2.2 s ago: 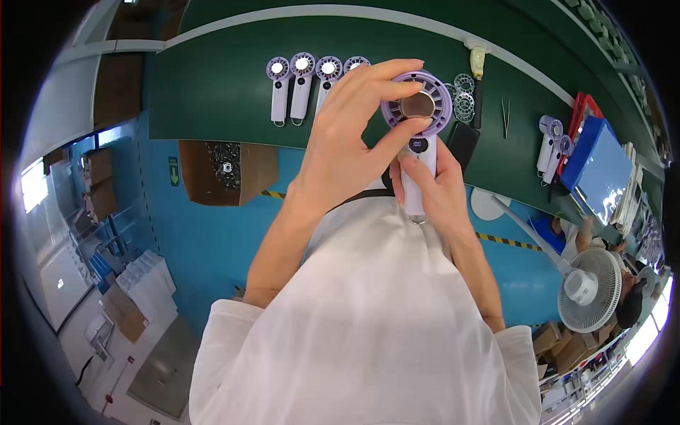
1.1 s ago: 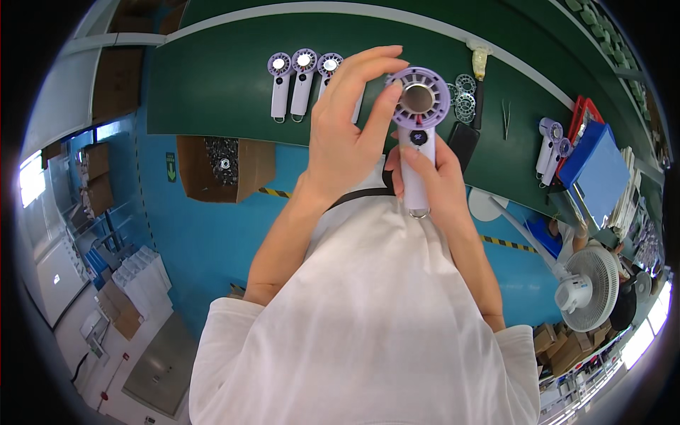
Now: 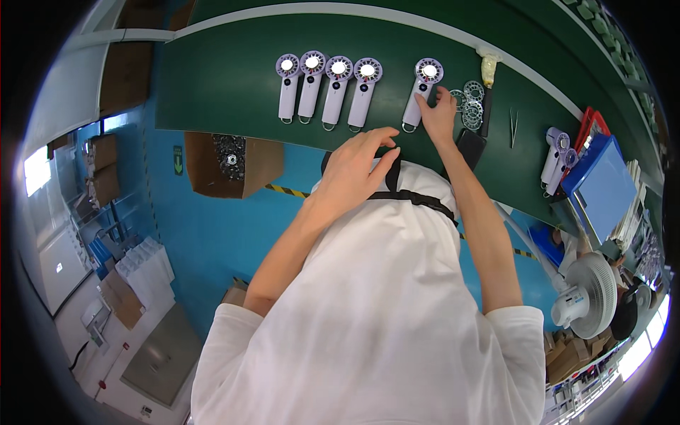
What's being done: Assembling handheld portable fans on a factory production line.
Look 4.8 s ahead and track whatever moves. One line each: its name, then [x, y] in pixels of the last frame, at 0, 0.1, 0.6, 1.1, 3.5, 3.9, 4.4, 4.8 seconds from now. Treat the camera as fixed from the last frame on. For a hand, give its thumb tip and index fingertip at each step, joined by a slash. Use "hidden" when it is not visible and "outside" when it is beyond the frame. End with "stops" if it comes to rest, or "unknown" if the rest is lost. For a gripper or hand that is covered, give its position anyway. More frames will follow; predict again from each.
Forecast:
lavender handheld fan: [552, 155] [552, 155] [552, 155] [559, 152] [149, 305] [154, 299] [416, 148] [417, 152]
left hand: [392, 154]/[393, 133] [392, 152]/[392, 131] [399, 151]/[401, 131] [386, 150]/[389, 131] [221, 400]/[182, 363] [292, 315]/[282, 206] [367, 88]/[376, 72] [393, 105]/[400, 83]
right hand: [416, 95]/[436, 90] [438, 105]/[447, 100] [547, 160]/[557, 164] [536, 152]/[548, 160] [305, 370]/[300, 333] [297, 360]/[289, 318] [411, 165]/[396, 141] [409, 166]/[397, 143]

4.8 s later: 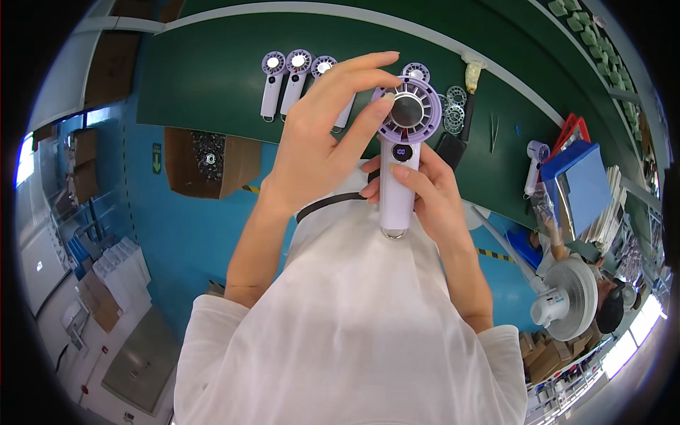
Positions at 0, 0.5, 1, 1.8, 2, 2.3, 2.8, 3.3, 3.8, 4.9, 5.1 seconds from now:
lavender handheld fan: [402, 152] [409, 167] [431, 181] [411, 189] [401, 190] [394, 190] [389, 182] [394, 175] [372, 156] [371, 93] [368, 89]
left hand: [383, 103]/[391, 82] [389, 127]/[396, 100] [392, 127]/[399, 100] [414, 170]/[411, 90] [412, 168]/[415, 92] [407, 166]/[416, 92] [406, 164]/[415, 90] [412, 165]/[415, 89] [414, 165]/[414, 94] [357, 112]/[337, 105] [354, 111]/[334, 104]
right hand: [394, 165]/[382, 142] [392, 171]/[378, 149] [394, 173]/[381, 149] [424, 167]/[447, 110] [417, 166]/[431, 110] [417, 166]/[427, 110] [417, 162]/[426, 106] [418, 159]/[427, 103] [417, 154]/[426, 103] [369, 112]/[385, 118] [362, 106]/[376, 116]

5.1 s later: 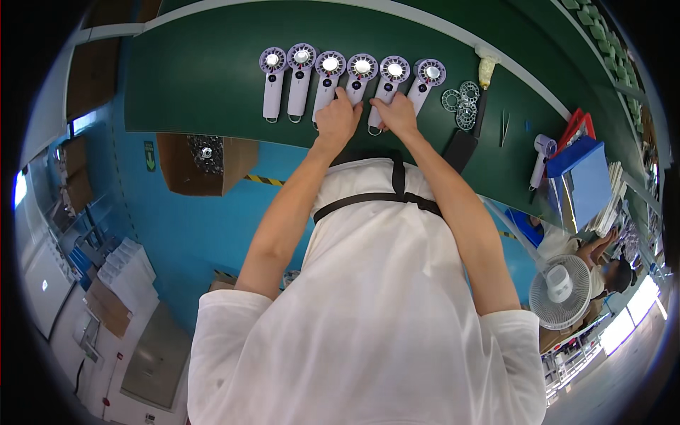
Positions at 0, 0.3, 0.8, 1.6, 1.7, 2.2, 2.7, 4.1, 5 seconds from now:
lavender handheld fan: [541, 160] [541, 160] [537, 155] [525, 150] [524, 147] [503, 190] [475, 245] [466, 297] [458, 263]
left hand: [363, 104]/[341, 97] [360, 102]/[338, 96] [332, 118]/[318, 113] [343, 121]/[334, 120] [349, 122]/[341, 120] [490, 151]/[498, 105] [452, 150]/[470, 127] [396, 214]/[429, 179] [466, 212]/[482, 187]
right hand: [371, 99]/[384, 108] [372, 104]/[390, 115] [523, 156]/[532, 162] [512, 151]/[517, 149] [509, 152]/[514, 145] [450, 182]/[457, 147] [418, 197]/[406, 173] [416, 245]/[400, 210] [440, 229]/[418, 194]

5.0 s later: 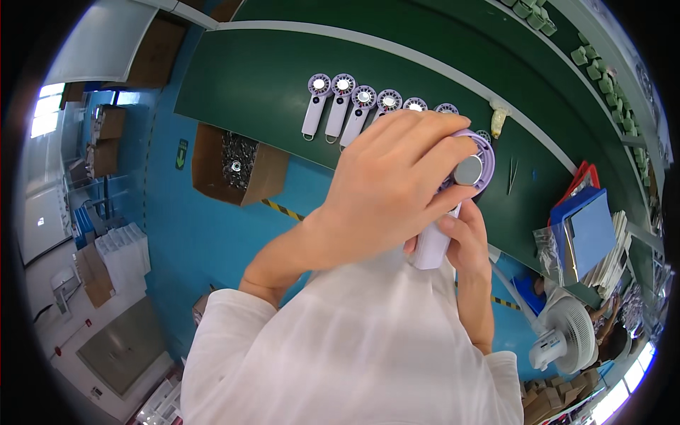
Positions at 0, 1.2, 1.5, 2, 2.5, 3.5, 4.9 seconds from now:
lavender handheld fan: [448, 200] [436, 177] [407, 172] [401, 162] [376, 174] [312, 190] [229, 146]
metal tweezers: [512, 175] [512, 175] [512, 175] [512, 175] [512, 175] [430, 195] [201, 147]
left hand: [459, 186]/[467, 147] [431, 146]/[419, 93] [434, 149]/[416, 105] [433, 134]/[406, 109] [391, 124]/[387, 128] [309, 132]/[325, 133] [253, 78]/[264, 90]
right hand: [438, 218]/[421, 190] [429, 191]/[418, 171] [388, 192]/[386, 170] [379, 200]/[388, 174] [490, 168]/[488, 168] [431, 193]/[432, 190] [239, 151]/[233, 128]

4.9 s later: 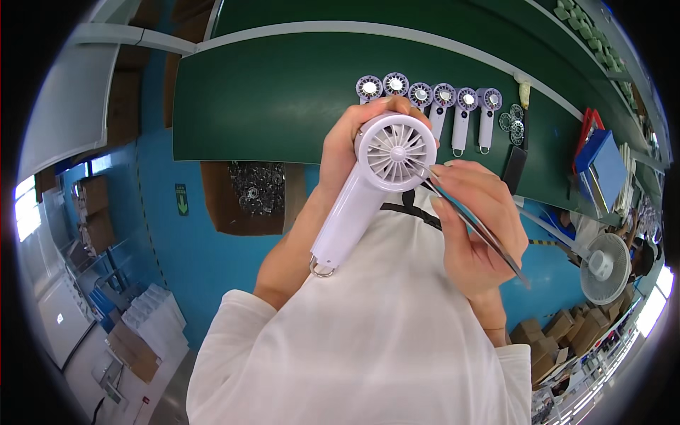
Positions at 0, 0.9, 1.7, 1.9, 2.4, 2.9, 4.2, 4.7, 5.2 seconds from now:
lavender handheld fan: [369, 189] [366, 195] [362, 197] [362, 198] [365, 201] [362, 194] [371, 205] [366, 228] [370, 228]
metal tweezers: [474, 224] [453, 235] [419, 242] [420, 244] [436, 242] [462, 260] [453, 238] [417, 287] [425, 283]
left hand: [372, 97]/[404, 114] [388, 103]/[416, 122] [391, 109]/[416, 128] [391, 113]/[415, 131] [402, 119]/[421, 138] [382, 109]/[407, 128] [392, 121]/[417, 140] [399, 155]/[411, 170] [405, 164]/[412, 175]
right hand: [426, 199]/[445, 179] [414, 194]/[425, 176] [402, 199]/[399, 179] [407, 203]/[399, 183] [428, 215]/[417, 193] [436, 219]/[436, 203] [417, 196]/[424, 192] [406, 248]/[408, 224] [406, 252]/[410, 226]

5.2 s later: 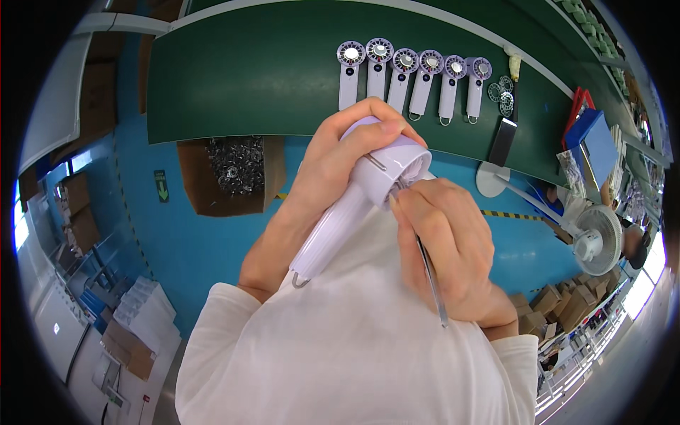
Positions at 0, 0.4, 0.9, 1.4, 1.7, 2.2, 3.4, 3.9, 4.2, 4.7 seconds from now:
lavender handheld fan: [356, 198] [338, 176] [333, 169] [340, 169] [370, 163] [455, 154] [543, 146] [590, 256] [584, 250] [531, 151]
metal tweezers: [425, 260] [449, 247] [480, 234] [491, 226] [512, 212] [537, 197] hidden [577, 133] stops
left hand: [395, 124]/[402, 138] [351, 89]/[378, 105] [340, 78]/[370, 92] [344, 74]/[377, 89] [376, 68]/[411, 87] [461, 66]/[482, 86] [553, 140]/[566, 99] unknown
right hand: [398, 224]/[404, 194] [411, 214]/[432, 194] [425, 212]/[467, 179] [448, 202]/[473, 179] [484, 187]/[498, 175] [527, 162]/[547, 153] [526, 150]/[512, 121] [573, 284]/[577, 246] [569, 279]/[570, 242] [540, 166]/[511, 141]

